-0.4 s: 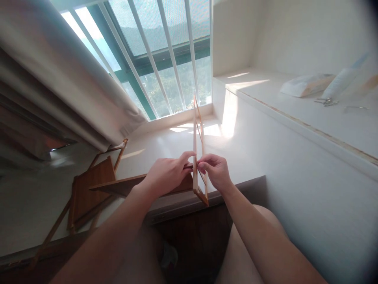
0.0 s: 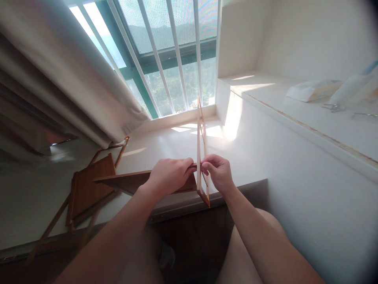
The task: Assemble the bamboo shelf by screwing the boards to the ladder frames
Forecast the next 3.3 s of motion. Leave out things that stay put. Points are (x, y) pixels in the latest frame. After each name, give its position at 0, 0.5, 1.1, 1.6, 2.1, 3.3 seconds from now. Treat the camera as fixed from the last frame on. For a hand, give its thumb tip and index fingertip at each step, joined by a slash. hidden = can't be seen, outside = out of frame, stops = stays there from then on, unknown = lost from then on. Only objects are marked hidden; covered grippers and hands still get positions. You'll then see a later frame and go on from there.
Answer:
bamboo shelf board: (139, 182) (147, 176) (145, 179) (143, 181) stops
left hand: (195, 169)/(187, 171) (200, 167)/(203, 153) (209, 179)/(205, 167) (214, 187)/(205, 168) (211, 184)/(204, 170) (214, 185)/(208, 166)
right hand: (201, 163)/(202, 164) (206, 163)/(207, 163) (205, 168)/(206, 168) (206, 172)/(206, 167) (207, 173)/(206, 167) (243, 200)/(245, 205)

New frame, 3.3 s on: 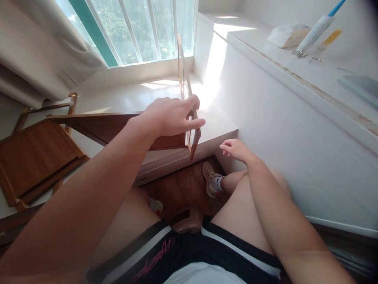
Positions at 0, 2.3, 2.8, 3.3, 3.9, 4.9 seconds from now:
bamboo ladder frame: (188, 99) (187, 106) (192, 100) (189, 96) (191, 98) (193, 98)
bamboo shelf board: (118, 129) (154, 103) (127, 116) (112, 131) (116, 130) (120, 123)
small metal screw: hidden hidden hidden hidden (214, 132) (197, 116)
left hand: (204, 124)/(194, 111) (180, 147)/(191, 116) (197, 133)/(195, 118) (200, 131)/(195, 118) stops

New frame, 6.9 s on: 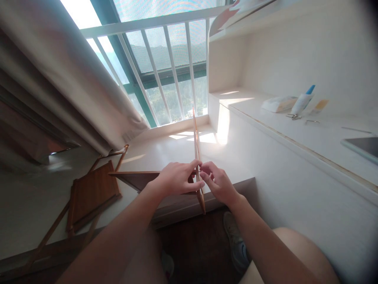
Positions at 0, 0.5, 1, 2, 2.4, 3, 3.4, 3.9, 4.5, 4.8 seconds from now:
left hand: (203, 184)/(199, 170) (204, 182)/(199, 169) (204, 183)/(200, 168) (204, 183)/(200, 169) (204, 183)/(199, 168) (204, 182)/(200, 167) (203, 181)/(200, 167) (201, 175)/(199, 167) stops
right hand: (201, 173)/(200, 173) (202, 172)/(199, 173) (201, 170)/(199, 176) (201, 171)/(200, 172) (200, 171)/(198, 174) (201, 168)/(200, 175) (207, 166)/(206, 169) (292, 138)/(290, 145) (361, 125)/(368, 122) (356, 129)/(364, 129)

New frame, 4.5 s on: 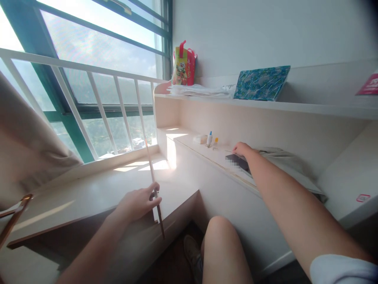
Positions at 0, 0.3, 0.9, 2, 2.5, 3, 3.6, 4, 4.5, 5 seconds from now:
bamboo shelf board: (89, 233) (88, 231) (88, 230) (97, 226) (102, 220) (97, 223) (98, 221) (98, 219) (97, 222) (98, 222)
long metal hex key: hidden hidden (230, 142) (166, 183) (165, 189) (166, 191) stops
right hand: (231, 150)/(233, 148) (231, 152)/(233, 152) (231, 139)/(226, 139) (169, 192)/(168, 184) (170, 194)/(165, 192) stops

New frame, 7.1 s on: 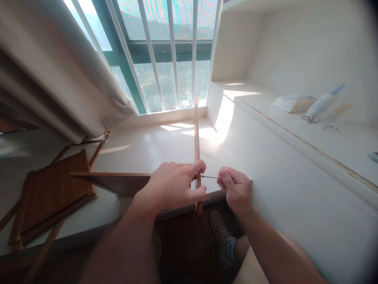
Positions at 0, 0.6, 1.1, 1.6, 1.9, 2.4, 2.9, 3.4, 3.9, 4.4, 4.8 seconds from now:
right hand: (221, 172)/(221, 186) (222, 170)/(219, 183) (219, 173)/(215, 177) (217, 175)/(212, 178) (217, 174)/(213, 177) (213, 176)/(212, 181) (221, 174)/(217, 180) (218, 176)/(218, 183) (219, 176)/(218, 183) (219, 169)/(219, 184) (220, 173)/(218, 184)

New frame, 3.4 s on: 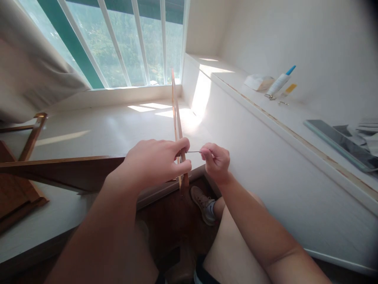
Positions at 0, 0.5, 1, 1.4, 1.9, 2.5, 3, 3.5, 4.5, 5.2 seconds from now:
right hand: (202, 151)/(201, 159) (203, 151)/(202, 158) (204, 144)/(203, 159) (205, 148)/(202, 159) (204, 150)/(200, 158) (204, 144)/(200, 161) (204, 144)/(200, 160) (204, 150)/(198, 160) (205, 150)/(198, 158) (201, 148)/(195, 158)

